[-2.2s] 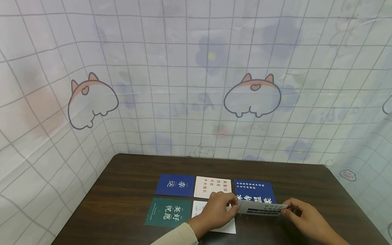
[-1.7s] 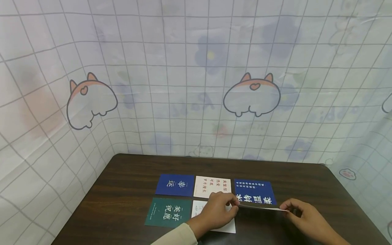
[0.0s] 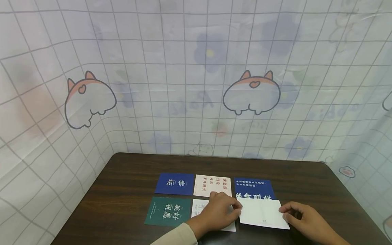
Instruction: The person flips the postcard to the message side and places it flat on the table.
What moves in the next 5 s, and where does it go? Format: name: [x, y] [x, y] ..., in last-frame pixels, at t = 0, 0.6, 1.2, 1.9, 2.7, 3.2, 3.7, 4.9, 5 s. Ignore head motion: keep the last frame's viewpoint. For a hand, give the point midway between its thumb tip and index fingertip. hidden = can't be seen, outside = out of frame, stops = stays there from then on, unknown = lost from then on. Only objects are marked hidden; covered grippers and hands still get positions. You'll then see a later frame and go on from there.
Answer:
left hand: [240, 206] [239, 211] [240, 212] [240, 216] [239, 217] [235, 213] [222, 211] [212, 208] [210, 207]
right hand: [277, 210] [275, 213] [275, 215] [274, 217] [275, 219] [273, 215] [267, 214] [252, 209] [251, 209]

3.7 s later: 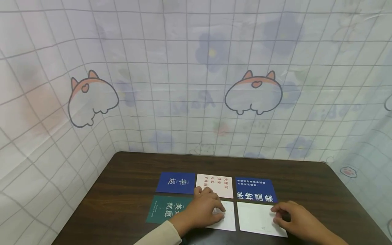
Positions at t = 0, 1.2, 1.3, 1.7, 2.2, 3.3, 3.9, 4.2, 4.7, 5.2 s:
left hand: [223, 210] [213, 207] [211, 206] [205, 205] [198, 205] [182, 204] [174, 202] [170, 201] [167, 200] [164, 200]
right hand: [268, 214] [253, 209] [252, 208] [247, 206] [241, 205] [227, 204] [220, 202] [216, 202] [209, 201] [206, 201]

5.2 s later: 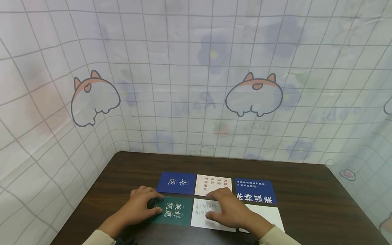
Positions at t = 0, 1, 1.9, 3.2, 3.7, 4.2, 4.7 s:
left hand: [164, 200] [158, 198] [157, 201] [157, 201] [157, 200] stops
right hand: [206, 202] [195, 202] [190, 203] stops

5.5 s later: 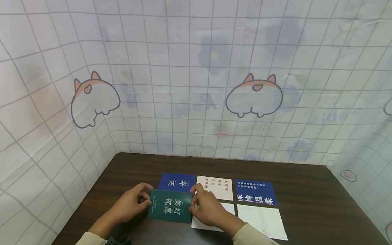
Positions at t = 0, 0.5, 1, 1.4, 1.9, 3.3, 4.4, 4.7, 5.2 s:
left hand: [154, 193] [153, 194] [152, 195] [151, 195] [152, 194] [150, 200] [154, 200] [154, 202] [154, 203]
right hand: [190, 197] [190, 197] [190, 199] [190, 201] [190, 200] [191, 203] [189, 205] [188, 208] [187, 210]

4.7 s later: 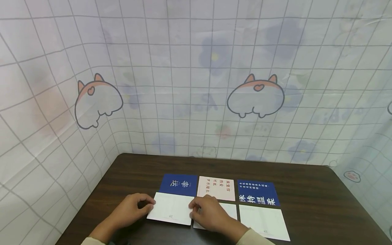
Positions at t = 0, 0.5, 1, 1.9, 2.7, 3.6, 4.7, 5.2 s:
left hand: [156, 202] [156, 204] [156, 204] [155, 204] [155, 194] [158, 186] [162, 181] [163, 180]
right hand: [190, 208] [189, 210] [188, 211] [188, 212] [193, 198] [195, 187] [194, 182] [194, 181]

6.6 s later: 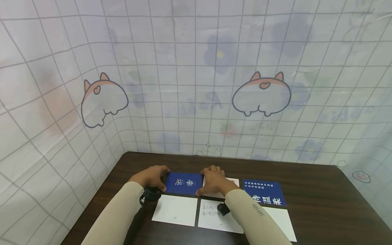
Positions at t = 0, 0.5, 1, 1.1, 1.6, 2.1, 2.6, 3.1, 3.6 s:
blue postcard with two large white characters: [184, 184] [184, 182] [183, 182] [183, 182] [183, 181] [183, 178] stops
left hand: [168, 178] [168, 178] [168, 177] [168, 176] [169, 171] [168, 169] [166, 172] stops

